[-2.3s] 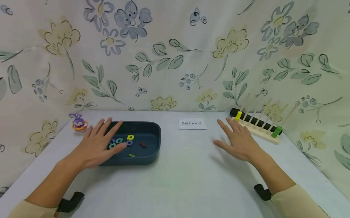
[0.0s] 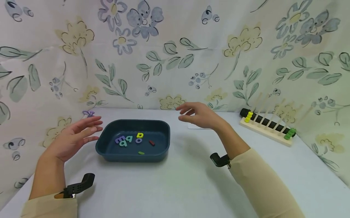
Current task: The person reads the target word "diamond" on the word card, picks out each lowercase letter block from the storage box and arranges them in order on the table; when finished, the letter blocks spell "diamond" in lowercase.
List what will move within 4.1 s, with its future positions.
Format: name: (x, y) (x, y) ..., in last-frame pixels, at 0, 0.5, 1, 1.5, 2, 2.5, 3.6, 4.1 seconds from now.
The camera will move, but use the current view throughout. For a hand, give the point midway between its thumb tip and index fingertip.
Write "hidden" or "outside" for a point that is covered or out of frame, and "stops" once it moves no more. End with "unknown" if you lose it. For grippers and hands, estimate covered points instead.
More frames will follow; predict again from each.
left hand: (97, 124) (97, 128) (100, 132) stops
right hand: (177, 115) (166, 115) (152, 117) (140, 119) (129, 126) (128, 135) (129, 141) (131, 145)

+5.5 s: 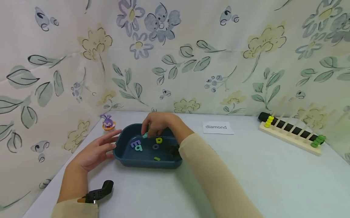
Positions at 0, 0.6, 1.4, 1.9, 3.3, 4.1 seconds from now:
teal letter d block: (145, 135) (152, 126) (167, 122) (177, 126) (205, 135) (207, 149)
right hand: (145, 136) (150, 128) (165, 123) (175, 125) (202, 138) (207, 152)

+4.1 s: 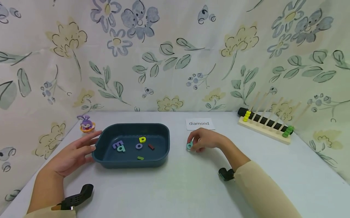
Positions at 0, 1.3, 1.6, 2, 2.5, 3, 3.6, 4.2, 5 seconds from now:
right hand: (190, 148) (188, 149) (188, 147) (185, 137) (176, 131) (165, 127) (152, 130) (144, 133) (149, 143)

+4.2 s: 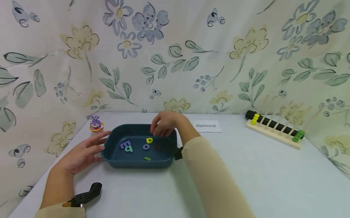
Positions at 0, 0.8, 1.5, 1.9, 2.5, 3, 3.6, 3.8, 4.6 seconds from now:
dark red letter i block: (158, 148) hidden hidden hidden hidden (150, 142) (152, 135) (157, 129) (173, 117)
right hand: (152, 134) (156, 144) (156, 148) (156, 149) (156, 148) (148, 145) (151, 135) (156, 130) (170, 117)

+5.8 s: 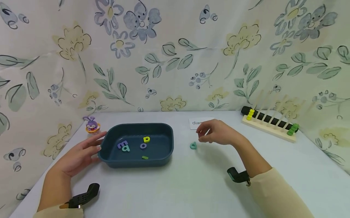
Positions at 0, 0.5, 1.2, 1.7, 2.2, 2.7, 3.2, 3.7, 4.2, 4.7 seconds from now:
dark red letter i block: (200, 135) (201, 142) (198, 145) stops
right hand: (198, 138) (201, 144) (197, 147) (198, 147) (197, 145) (193, 135) (179, 128) (164, 127) (152, 124) (146, 127)

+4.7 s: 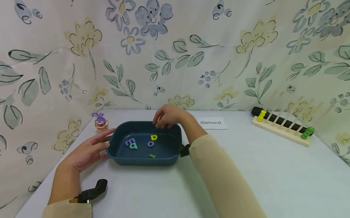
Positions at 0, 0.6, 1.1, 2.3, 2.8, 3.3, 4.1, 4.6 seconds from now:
yellow letter a block: (154, 137) (154, 137) (153, 138) (148, 144) (146, 139) (146, 134) (145, 125) (150, 126)
right hand: (155, 126) (151, 132) (152, 137) (149, 146) (147, 140) (145, 137) (145, 128) (150, 128)

